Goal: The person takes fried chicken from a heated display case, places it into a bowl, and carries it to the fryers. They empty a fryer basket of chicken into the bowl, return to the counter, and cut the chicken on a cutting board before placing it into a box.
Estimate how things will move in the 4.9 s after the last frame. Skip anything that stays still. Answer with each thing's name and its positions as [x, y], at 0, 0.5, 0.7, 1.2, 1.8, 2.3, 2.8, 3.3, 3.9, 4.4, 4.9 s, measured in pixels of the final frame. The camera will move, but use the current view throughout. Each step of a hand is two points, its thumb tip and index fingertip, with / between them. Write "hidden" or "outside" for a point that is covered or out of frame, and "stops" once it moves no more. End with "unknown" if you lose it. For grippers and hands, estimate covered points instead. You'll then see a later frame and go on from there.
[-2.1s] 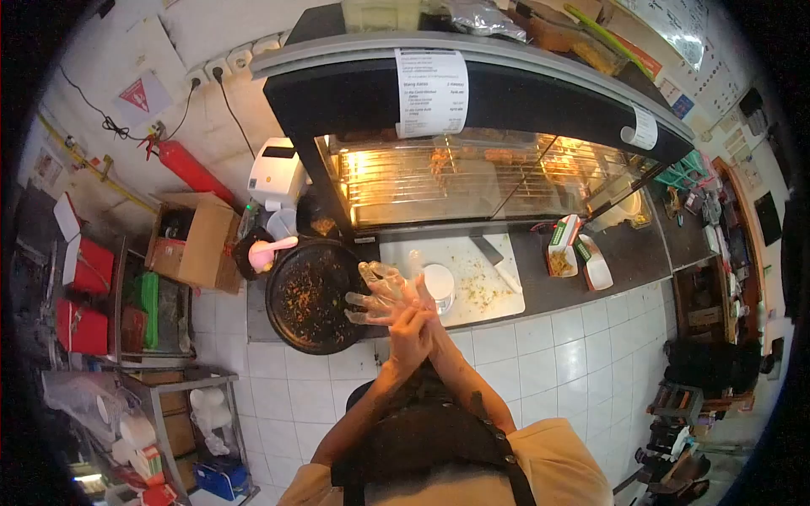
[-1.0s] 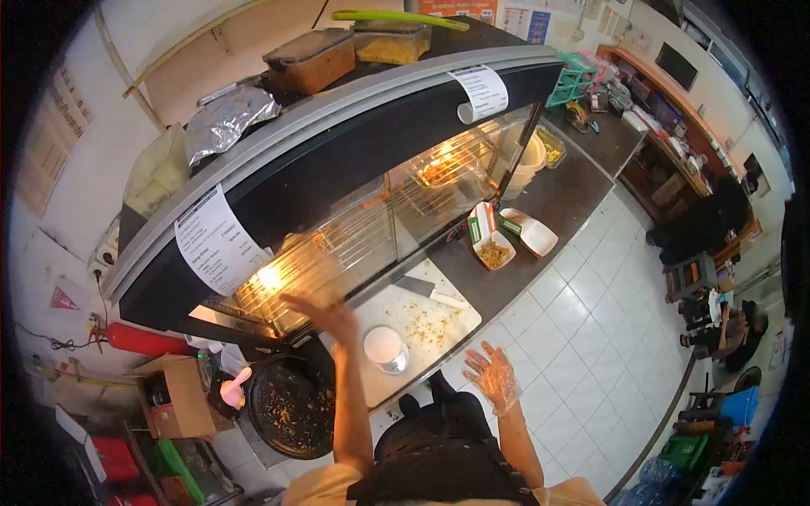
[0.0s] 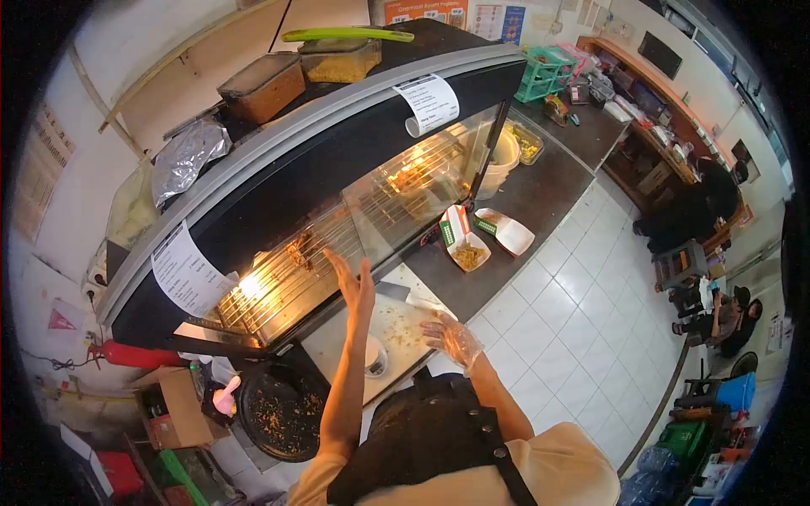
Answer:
large fried chicken piece: hidden hidden [288, 250] [280, 217] [226, 282] [226, 292] [226, 292] [226, 292] [226, 292] [226, 292] hidden
fried chicken piece: hidden hidden hidden hidden hidden hidden [302, 206] [274, 207] [268, 295] [287, 233] hidden
left hand: [365, 260]/[329, 250] [370, 290]/[337, 272] [313, 400]/[301, 384] [330, 455]/[335, 441] [332, 452]/[338, 443] [333, 461]/[341, 451] [337, 445]/[345, 435] [336, 457]/[343, 447] [332, 447]/[337, 440] [337, 451]/[336, 438] [351, 401]/[345, 372]
right hand: [443, 316]/[430, 314] [385, 335]/[381, 327] [334, 310]/[326, 293] [288, 222]/[282, 198] [238, 294]/[240, 265] [265, 218]/[272, 197] [252, 225]/[255, 207] [274, 197]/[276, 189] [264, 286]/[263, 279] [293, 241]/[291, 229] [352, 333]/[347, 299]

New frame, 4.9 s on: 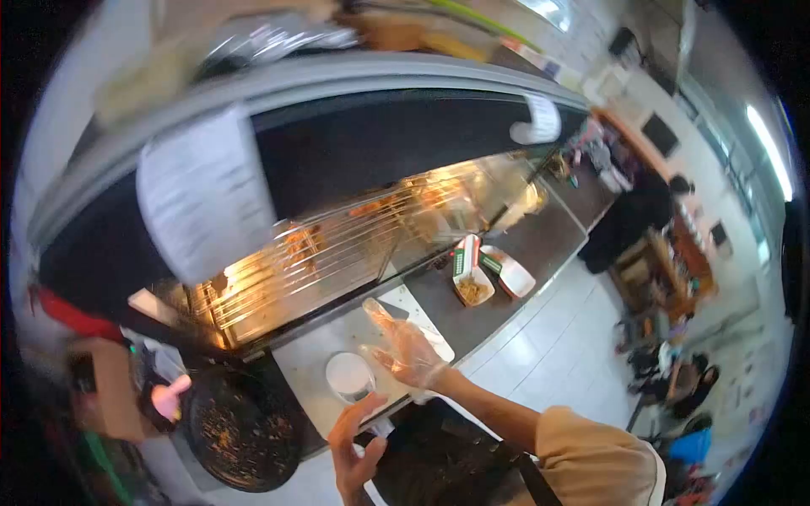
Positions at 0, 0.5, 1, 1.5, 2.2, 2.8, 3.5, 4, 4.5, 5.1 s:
sliding glass door: [478, 205] [494, 189] [468, 192] [454, 196] [458, 190] [434, 205] [367, 235] [348, 241] [337, 243] [346, 247]
left hand: [388, 440]/[376, 403] [532, 217]/[539, 197] [498, 218]/[505, 204] [484, 220]/[495, 201] [504, 217]/[507, 202] [496, 228]/[490, 210] [450, 255]/[446, 230] [441, 261]/[436, 236] [440, 265]/[435, 241] [463, 329]/[457, 311]
right hand: [374, 353]/[375, 309] [544, 292]/[541, 284] [533, 266]/[531, 257] [519, 248]/[511, 243] [535, 263]/[527, 260] [522, 250]/[517, 245] [389, 172]/[386, 163] [432, 170]/[431, 159] [392, 207]/[384, 205] [457, 178]/[454, 170]

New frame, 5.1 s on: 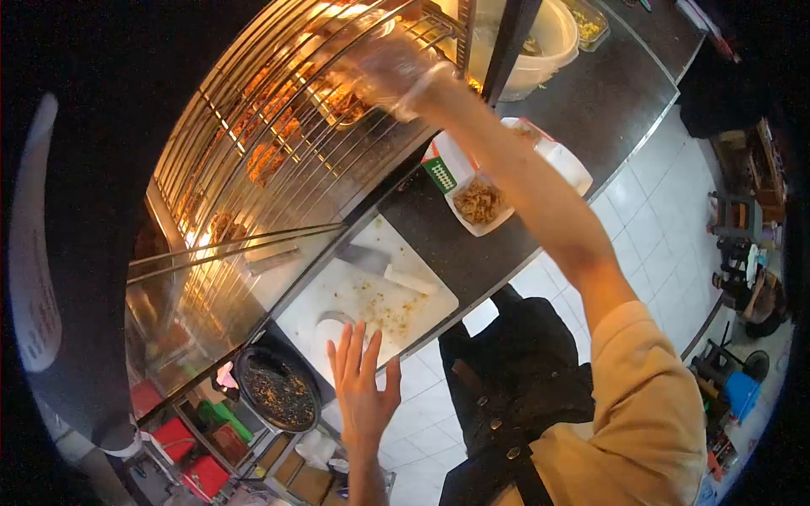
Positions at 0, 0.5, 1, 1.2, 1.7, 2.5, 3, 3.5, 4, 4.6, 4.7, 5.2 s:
left hand: [391, 361]/[380, 335] [458, 365]/[443, 346] [421, 380]/[407, 368] [433, 387]/[420, 375] [430, 397]/[420, 386] [426, 410]/[419, 403] [420, 402]/[413, 395] [422, 393]/[414, 385] [436, 393]/[428, 387] [446, 390]/[436, 385] stops
right hand: [342, 73]/[334, 60] [391, 116]/[402, 96] [397, 89]/[394, 87] [393, 94]/[406, 85] [384, 119]/[385, 108] unknown

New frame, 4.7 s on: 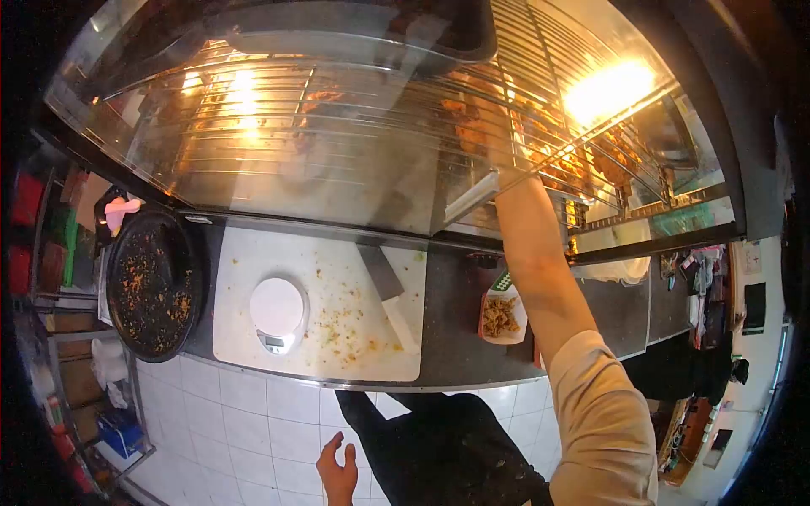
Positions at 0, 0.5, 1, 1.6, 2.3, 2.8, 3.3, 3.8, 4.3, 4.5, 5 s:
sliding glass door: [272, 137] [272, 137] [272, 137] [272, 137] [272, 137] [272, 137] [268, 156] [247, 155] [295, 122] [349, 163] [375, 169]
sliding glass door: [335, 139] [335, 139] [335, 139] [361, 146] [523, 202] [567, 187] [554, 206] stops
left hand: [349, 447]/[339, 436] [350, 442]/[341, 431] [333, 413]/[323, 396] [393, 143]/[277, 111] [615, 257]/[622, 224] [621, 288]/[642, 253] [157, 195]/[120, 192] [147, 168]/[147, 165] [174, 180]/[173, 162] [200, 232]/[190, 193] [166, 381]/[168, 369]
right hand: [477, 99]/[459, 84] [473, 104]/[452, 87] [440, 146]/[431, 122] [587, 357]/[597, 335] [585, 380]/[593, 363] [592, 388]/[598, 376] [577, 370]/[579, 350] [294, 401]/[294, 382] [232, 346]/[224, 316] [220, 258]/[218, 220] [291, 189]/[339, 156]

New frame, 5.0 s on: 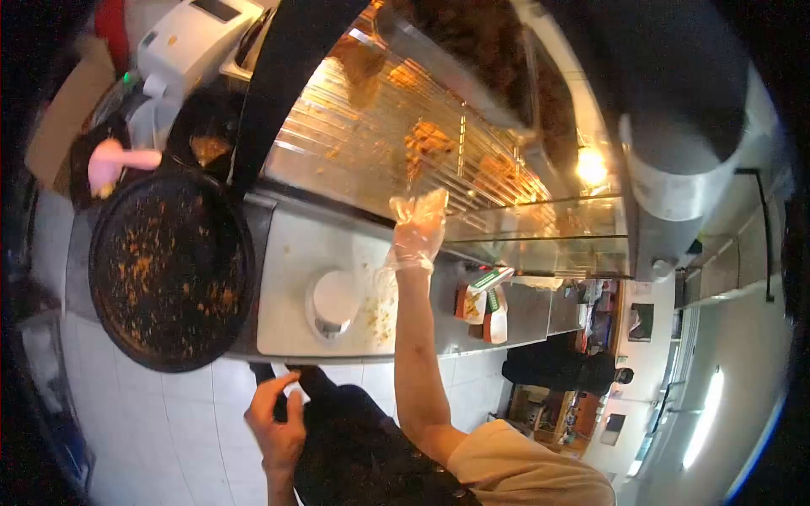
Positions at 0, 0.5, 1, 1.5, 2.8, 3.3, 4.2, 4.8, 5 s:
bunch of fried chicken pieces: [427, 144] [429, 137] [385, 156] [272, 275] [192, 296] [126, 235] stops
left hand: [293, 392]/[292, 379] [272, 415]/[271, 404] [257, 414]/[254, 405] [249, 426]/[244, 415] [236, 437]/[229, 427] [220, 448]/[214, 437] [241, 438]/[237, 429] [256, 439]/[248, 427] [338, 404]/[329, 386]
right hand: [401, 204]/[438, 189] [407, 139]/[438, 132] [365, 172]/[395, 147] [317, 265]/[257, 253] [210, 326]/[174, 288] [129, 275]/[109, 240] [376, 80]/[407, 63] [290, 134]/[318, 106] [356, 268]/[375, 230]

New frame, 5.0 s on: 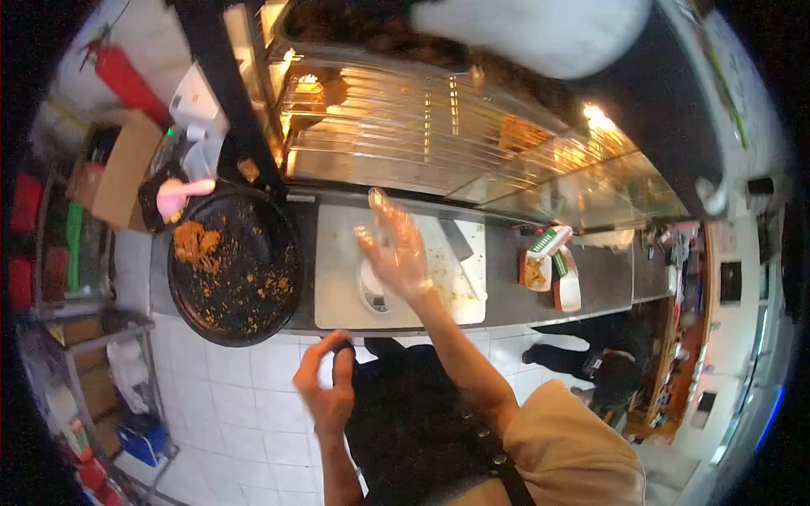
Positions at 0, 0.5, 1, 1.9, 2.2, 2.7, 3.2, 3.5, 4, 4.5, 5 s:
sliding glass door: [582, 196] [563, 178] [425, 141] [379, 129] [402, 146] stops
left hand: [345, 352]/[338, 336] [520, 159]/[518, 152] [367, 131]/[360, 115] [325, 79]/[264, 102] [464, 202]/[465, 185] [372, 340]/[333, 311] [271, 342]/[258, 311] [227, 308]/[247, 283] [209, 277]/[207, 262] [509, 272]/[505, 275] [532, 249]/[528, 254]
right hand: [363, 234]/[377, 200] [522, 323]/[520, 313] [498, 307]/[496, 298] [488, 312]/[484, 302] [510, 293]/[493, 285] [330, 281]/[316, 261] [232, 284]/[220, 290] [223, 294]/[222, 266] [380, 312]/[374, 296] [560, 247]/[565, 247] [569, 268]/[569, 255]

